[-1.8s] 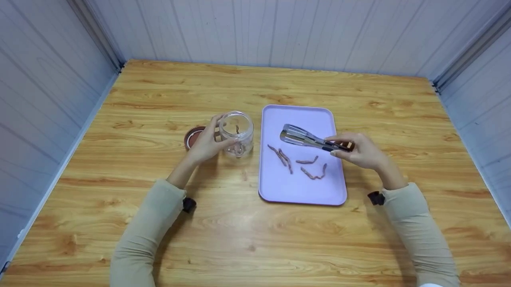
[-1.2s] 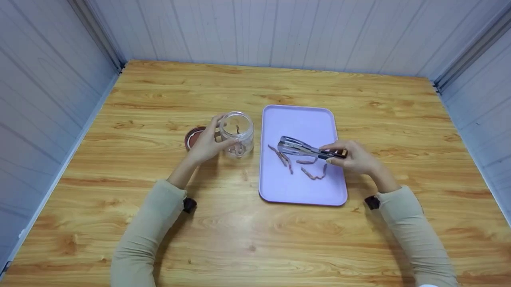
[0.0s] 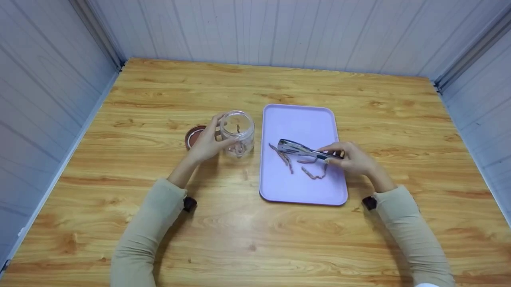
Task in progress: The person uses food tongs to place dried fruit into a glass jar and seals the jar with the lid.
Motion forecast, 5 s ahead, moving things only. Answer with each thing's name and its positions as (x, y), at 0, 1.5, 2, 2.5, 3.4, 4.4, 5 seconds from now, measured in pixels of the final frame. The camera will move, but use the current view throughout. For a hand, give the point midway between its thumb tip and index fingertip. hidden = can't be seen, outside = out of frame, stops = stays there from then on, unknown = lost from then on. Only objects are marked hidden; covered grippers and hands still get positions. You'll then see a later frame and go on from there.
metal food tongs: (309, 151) (322, 136) (323, 127) (315, 117) (294, 109) (290, 116) (308, 127)
dried fruit strip: (287, 161) (285, 142) (283, 133) (275, 123) (253, 113) (244, 127) (244, 127)
right hand: (320, 156) (333, 143) (335, 134) (329, 125) (306, 118) (300, 124) (319, 133)

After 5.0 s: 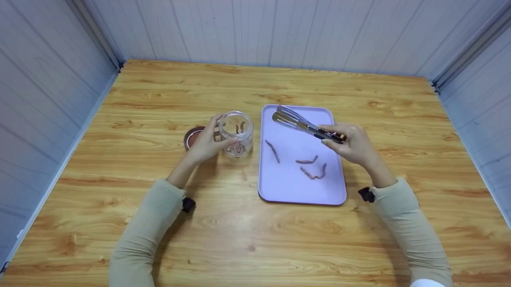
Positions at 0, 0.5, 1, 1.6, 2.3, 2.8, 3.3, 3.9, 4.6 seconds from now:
metal food tongs: (307, 127) (308, 140) (307, 154) (305, 163) (306, 163) (309, 161) (318, 153) (328, 135) (320, 123)
dried fruit strip: (273, 151) (273, 151) (273, 151) (273, 151) (272, 150) (270, 150) (276, 141) (283, 122) (272, 113)
right hand: (317, 133) (319, 147) (318, 161) (316, 168) (317, 168) (321, 166) (329, 159) (339, 143) (332, 130)

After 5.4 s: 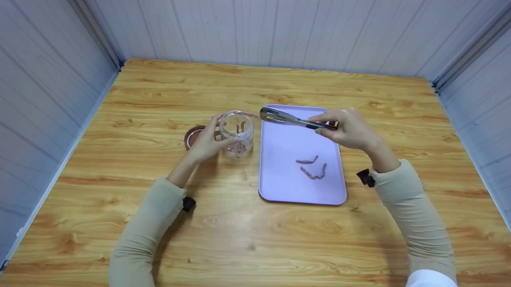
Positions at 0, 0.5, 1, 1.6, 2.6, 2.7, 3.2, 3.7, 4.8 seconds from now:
metal food tongs: (297, 120) (290, 123) (296, 119) (321, 121) (342, 149) (343, 152) (349, 157) stops
dried fruit strip: (252, 115) (245, 124) hidden hidden hidden hidden hidden hidden hidden
right hand: (309, 126) (302, 127) (309, 125) (333, 128) (353, 154) (355, 156) (360, 159) (359, 161) (360, 163)

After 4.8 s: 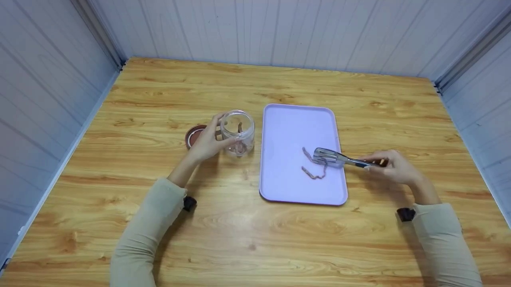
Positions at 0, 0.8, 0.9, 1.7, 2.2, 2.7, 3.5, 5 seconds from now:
metal food tongs: (348, 160) (346, 149) (346, 148) (342, 136) (334, 127) (321, 119) (289, 117) (330, 149)
dried fruit strip: (311, 159) (308, 146) (308, 145) (302, 132) (293, 124) (279, 119) (247, 119) hidden
right hand: (362, 163) (359, 154) (359, 153) (356, 140) (347, 131) (335, 124) (302, 120) (342, 152)

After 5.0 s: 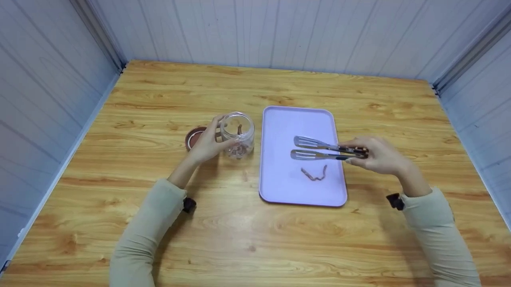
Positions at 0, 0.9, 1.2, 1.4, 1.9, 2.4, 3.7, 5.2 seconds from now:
metal food tongs: (329, 151) (334, 168) (334, 170) (334, 170) (334, 166) (336, 156) (317, 119) (271, 114)
curved dried fruit strip: (315, 179) (315, 179) (315, 179) (313, 171) (310, 167) (308, 159) (287, 121) (240, 118)
right hand: (340, 153) (346, 171) (346, 172) (347, 173) (347, 168) (349, 160) (331, 125) (285, 119)

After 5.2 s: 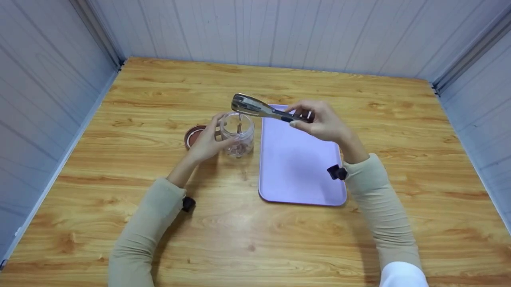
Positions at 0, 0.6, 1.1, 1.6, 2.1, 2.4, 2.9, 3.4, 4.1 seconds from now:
metal food tongs: (271, 112) (266, 121) (271, 120) (285, 114) (301, 113) (313, 112) (331, 111) (352, 115) (374, 128)
curved dried fruit strip: (240, 116) (236, 126) hidden hidden hidden hidden hidden hidden hidden
right hand: (286, 118) (280, 125) (284, 125) (298, 122) (309, 122) (319, 123) (336, 123) (356, 127) (376, 136)

